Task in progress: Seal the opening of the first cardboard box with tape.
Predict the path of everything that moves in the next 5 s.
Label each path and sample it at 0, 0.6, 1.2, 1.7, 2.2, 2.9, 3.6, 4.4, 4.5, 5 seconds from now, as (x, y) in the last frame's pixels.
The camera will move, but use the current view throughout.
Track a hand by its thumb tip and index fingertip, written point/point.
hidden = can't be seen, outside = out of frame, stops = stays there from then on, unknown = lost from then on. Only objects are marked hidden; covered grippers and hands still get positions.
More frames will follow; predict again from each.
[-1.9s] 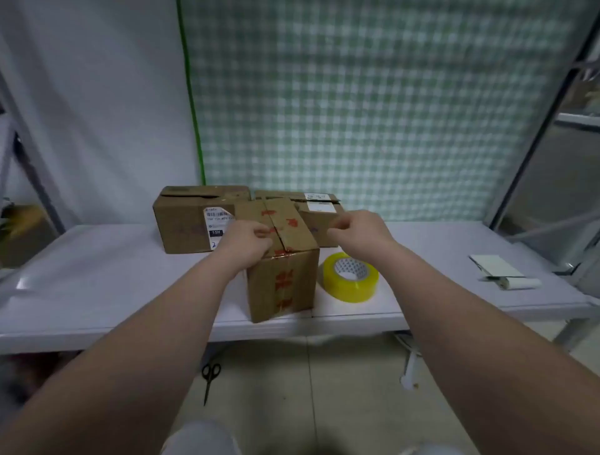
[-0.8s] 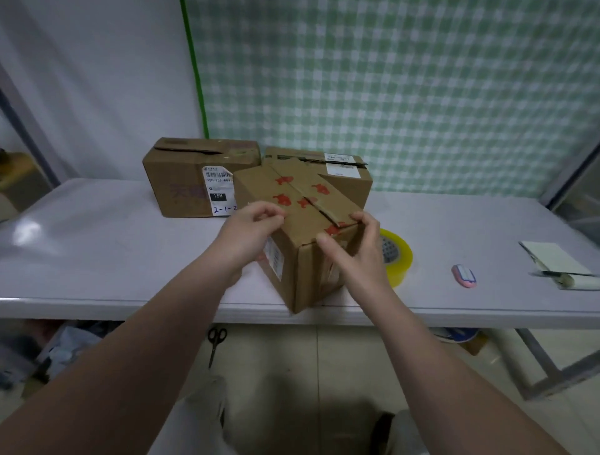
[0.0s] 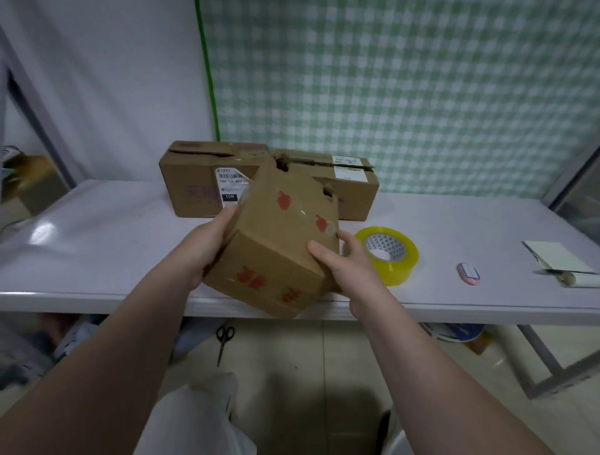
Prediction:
left hand: (236, 202)/(251, 224) (266, 208)/(254, 194) (275, 237)/(312, 228) (306, 236)/(321, 241) (307, 240)/(316, 244) (311, 241)/(317, 236) (314, 232)/(318, 241) (305, 237)/(306, 238) (310, 234)/(302, 238) (310, 235)/(298, 232)
right hand: (310, 238)/(335, 227) (338, 207)/(356, 188) (337, 228)/(336, 229) (326, 237)/(319, 233) (325, 240)/(318, 235) (316, 239)/(319, 236) (324, 239)/(322, 235) (315, 241)/(320, 238) (319, 241)/(321, 239) (321, 247)/(320, 244)

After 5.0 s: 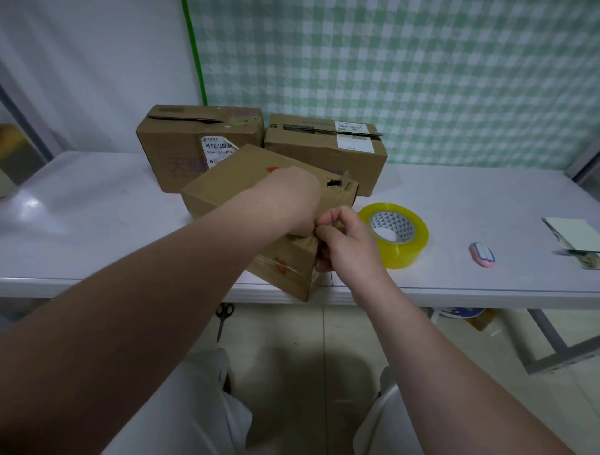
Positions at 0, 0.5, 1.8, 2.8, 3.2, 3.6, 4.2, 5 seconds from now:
cardboard box with red markings: (270, 218) (272, 221) (263, 220) (269, 221) (273, 221) (285, 215) (312, 227) (317, 231)
yellow tape roll: (394, 235) (394, 235) (394, 235) (394, 235) (394, 235) (391, 231) (441, 229) (428, 206)
left hand: (307, 216)/(294, 213) (293, 220)/(275, 218) (291, 227)/(289, 232) (296, 224)/(301, 222) (305, 220)/(313, 212) (347, 245)/(342, 202) (385, 219)/(375, 170) (371, 214)/(391, 222)
right hand: (320, 230)/(318, 227) (307, 225)/(287, 235) (297, 230)/(301, 231) (309, 223)/(312, 227) (336, 215)/(333, 216) (376, 251)/(384, 234) (493, 209)/(466, 199) (436, 208)/(411, 190)

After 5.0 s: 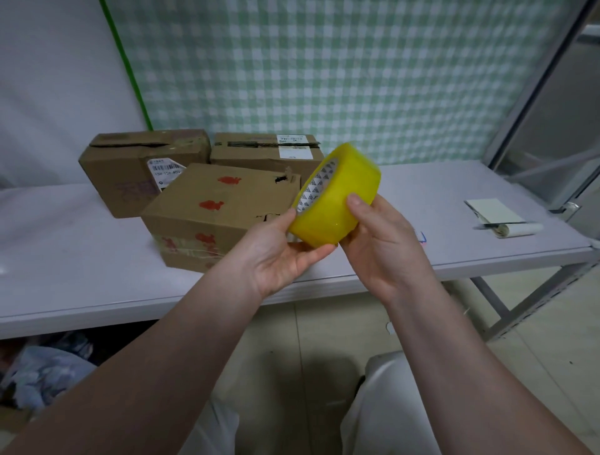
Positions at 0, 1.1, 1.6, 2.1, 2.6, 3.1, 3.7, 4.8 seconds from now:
yellow tape roll: (335, 196) (340, 211) (327, 219) (307, 248) (301, 246) (333, 237) (327, 250) (330, 236)
left hand: (300, 210)/(321, 216) (356, 235)/(332, 238) (337, 212)/(334, 222) (317, 214)/(314, 237) (305, 208)/(309, 233) (318, 184)/(326, 190) (286, 184)/(287, 193) (231, 191)/(231, 200)
right hand: (338, 196)/(326, 185) (348, 196)/(327, 193) (338, 187)/(357, 160) (335, 229)/(309, 228) (343, 231)/(309, 221) (323, 203)/(329, 223) (334, 210)/(320, 231) (293, 197)/(329, 217)

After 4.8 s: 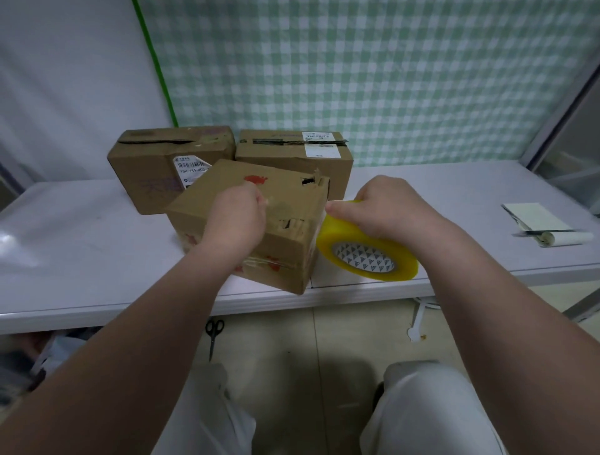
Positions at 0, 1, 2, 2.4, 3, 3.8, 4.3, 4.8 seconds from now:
cardboard box with red markings: (251, 223) (248, 220) (296, 219) (321, 211) (328, 210) (328, 210) (326, 205) (323, 207)
yellow tape roll: (367, 244) (354, 250) (352, 287) (311, 274) (309, 273) (308, 272) (302, 279) (307, 306)
small pink box cutter: (450, 244) (450, 244) (450, 244) (450, 244) (441, 228) (427, 204) (300, 188) (302, 193)
left hand: (260, 192)/(259, 201) (267, 214)/(282, 208) (301, 261)/(325, 221) (286, 228)/(292, 204) (308, 228)/(309, 233) (306, 227)/(308, 231) (306, 235)/(309, 241) (308, 253)/(311, 260)
right hand: (327, 200)/(365, 222) (313, 209)/(345, 225) (330, 242)/(333, 258) (303, 231)/(308, 254) (424, 230)/(419, 231) (427, 199)/(424, 186) (290, 207)/(282, 204) (282, 222)/(284, 201)

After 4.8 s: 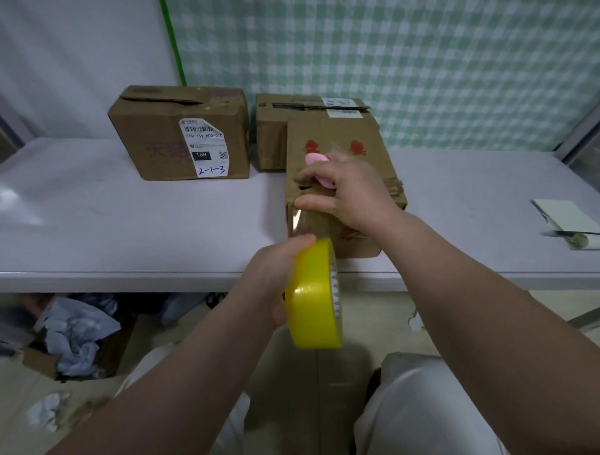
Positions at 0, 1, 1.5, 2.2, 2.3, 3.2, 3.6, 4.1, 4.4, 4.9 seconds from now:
cardboard box with red markings: (343, 186) (337, 193) (337, 193) (337, 193) (337, 193) (337, 193) (333, 195) (334, 194) (338, 190) (337, 188)
yellow tape roll: (314, 293) (304, 281) (304, 283) (299, 289) (299, 289) (290, 287) (279, 297) (241, 241) (254, 220) (256, 217)
small pink box cutter: (320, 168) (323, 151) (339, 169) (307, 218) (306, 219) (319, 155) (306, 166) (311, 162) (331, 153) (350, 120)
left hand: (320, 236)/(323, 244) (313, 229)/(324, 241) (314, 232)/(316, 232) (312, 237)/(311, 233) (313, 236)/(312, 233) (309, 236)/(308, 232) (302, 249)/(302, 243) (280, 184)/(251, 183) (293, 195)/(252, 171) (285, 163)/(260, 168)
right hand: (294, 199)/(297, 176) (305, 173)/(304, 158) (333, 176)/(322, 169) (300, 214)/(318, 219) (297, 213)/(315, 219) (312, 171)/(305, 172) (288, 215)/(297, 171) (298, 219)/(300, 165) (301, 212)/(322, 162) (308, 158)/(335, 146)

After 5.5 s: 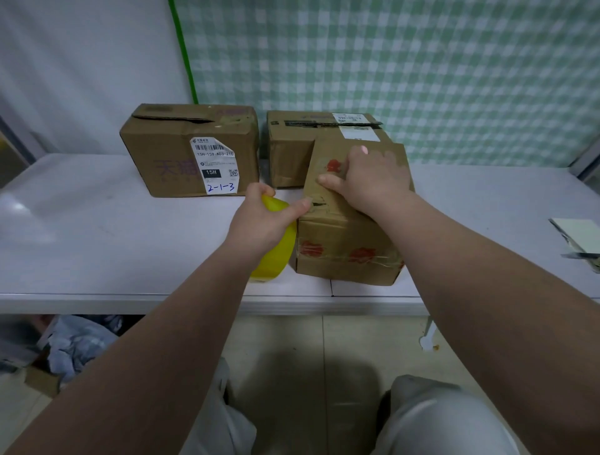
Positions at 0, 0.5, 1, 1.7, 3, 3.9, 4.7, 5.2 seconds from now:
cardboard box with red markings: (354, 211) (361, 212) (361, 212) (361, 212) (361, 212) (352, 224) (347, 231) (348, 228)
yellow tape roll: (274, 240) (267, 237) (295, 150) (357, 125) (351, 151) stops
small pink box cutter: (363, 151) (355, 125) (344, 87) (414, 93) (384, 180) stops
left hand: (308, 195)/(276, 191) (280, 194)/(269, 187) (342, 105)/(342, 88) (399, 106)/(392, 73) (388, 179)/(387, 164) (378, 242)/(387, 235) (387, 240)/(391, 232) (374, 251)/(384, 248)
right hand: (316, 175)/(351, 163) (367, 159)/(352, 161) (347, 78)/(334, 69) (405, 88)/(405, 101) (415, 170)/(400, 192) (384, 243)/(399, 234) (387, 239)/(403, 225) (396, 238)/(391, 228)

